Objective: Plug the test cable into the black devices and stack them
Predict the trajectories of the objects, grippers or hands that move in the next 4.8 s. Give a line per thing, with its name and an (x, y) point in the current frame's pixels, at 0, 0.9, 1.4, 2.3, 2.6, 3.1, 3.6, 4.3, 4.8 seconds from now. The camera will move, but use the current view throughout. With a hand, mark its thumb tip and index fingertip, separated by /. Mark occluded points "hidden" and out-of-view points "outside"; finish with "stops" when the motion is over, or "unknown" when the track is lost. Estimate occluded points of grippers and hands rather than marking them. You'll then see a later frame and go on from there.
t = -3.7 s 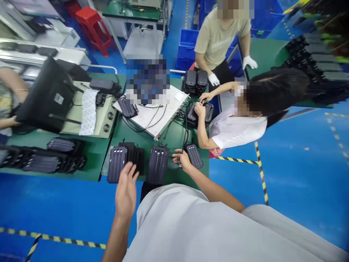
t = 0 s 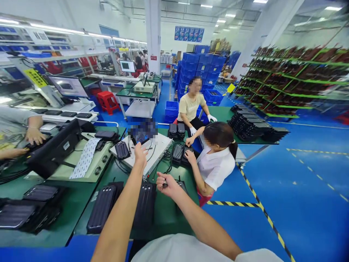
black test cable bundle: (170, 167) (170, 172) (166, 174) (170, 170) (169, 169) (167, 171) stops
black ribbed device: (144, 206) (148, 197) (145, 200) stops
left hand: (139, 144)/(141, 142) (145, 188)/(145, 184) (147, 197)/(147, 197) (153, 196)/(152, 202) (153, 194)/(154, 200) (153, 193)/(153, 197) (152, 192)/(152, 199) stops
right hand: (157, 174)/(160, 176) (159, 178)/(155, 181) (158, 179)/(154, 184) (158, 178)/(156, 181) (157, 179)/(157, 181) (153, 180)/(154, 181) (153, 178)/(153, 178) (154, 182)/(154, 182) (154, 182)/(154, 183)

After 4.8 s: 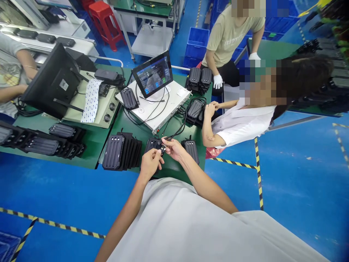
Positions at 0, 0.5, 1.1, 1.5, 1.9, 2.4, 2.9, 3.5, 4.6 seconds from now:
black test cable bundle: (178, 131) (178, 132) (180, 132) (180, 132) (181, 132) (182, 132) (182, 133) (184, 133) (185, 132)
left hand: (162, 150)/(162, 156) (162, 155)/(161, 151) (159, 150)/(160, 156) (160, 150)/(159, 158) (160, 151)/(159, 158) (160, 150)/(159, 158) (160, 151)/(160, 157) (158, 153)/(155, 153) (160, 152)/(157, 157)
right hand: (162, 140)/(162, 140) (162, 141)/(163, 141) (163, 143)/(163, 143) (164, 144)/(164, 144) (164, 144)/(164, 144) (164, 145)/(163, 144) (163, 147)/(162, 146) (162, 143)/(162, 147) (164, 143)/(163, 145)

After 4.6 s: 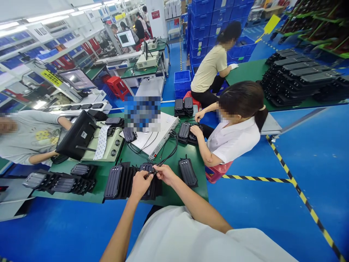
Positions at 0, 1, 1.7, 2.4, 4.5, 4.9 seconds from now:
black ribbed device: (146, 179) (146, 179) (146, 179) (146, 179) (152, 179) (153, 176)
left hand: (151, 175)/(149, 180) (151, 171)/(150, 178) (151, 170)/(151, 177) (151, 169)/(150, 178) (146, 165)/(149, 168) (156, 172)/(157, 176)
right hand: (153, 166)/(154, 168) (154, 166)/(155, 168) (154, 167)/(155, 168) (154, 166)/(155, 168) (161, 165)/(161, 167) (162, 163)/(160, 166)

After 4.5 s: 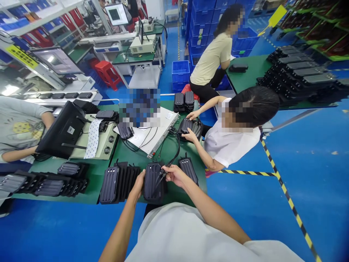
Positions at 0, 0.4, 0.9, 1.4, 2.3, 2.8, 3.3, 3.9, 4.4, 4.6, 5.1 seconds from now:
left hand: (146, 167)/(149, 169) (159, 176)/(159, 179) (162, 174)/(160, 180) (161, 175)/(161, 180) (159, 174)/(158, 180) (159, 175)/(157, 181) (160, 174)/(160, 179) (154, 172)/(154, 169) (154, 169)/(156, 160) (156, 169)/(155, 171) (158, 173)/(155, 180)
right hand: (163, 168)/(163, 169) (164, 165)/(162, 168) (164, 166)/(162, 169) (163, 166)/(161, 169) (162, 166)/(163, 168) (161, 165)/(162, 168) (162, 165)/(161, 167) (162, 164)/(162, 166) (159, 164)/(160, 167) (160, 163)/(160, 167) (160, 161)/(160, 165)

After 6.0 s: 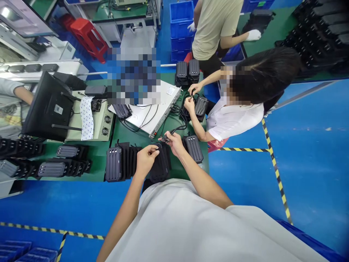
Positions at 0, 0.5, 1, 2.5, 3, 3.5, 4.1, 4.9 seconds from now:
black test cable bundle: (179, 127) (177, 131) (177, 133) (165, 132) (166, 133) (167, 131) (177, 130) (177, 131)
black ribbed device: (158, 160) (157, 159) (160, 163) hidden (59, 154) stops
left hand: (158, 152)/(159, 148) (159, 150)/(157, 141) (157, 161)/(152, 154) unknown
right hand: (166, 132)/(165, 135) (164, 136)/(164, 140) (167, 139)/(168, 143) (163, 141)/(166, 142) (164, 142)/(167, 141) (161, 137)/(162, 138) stops

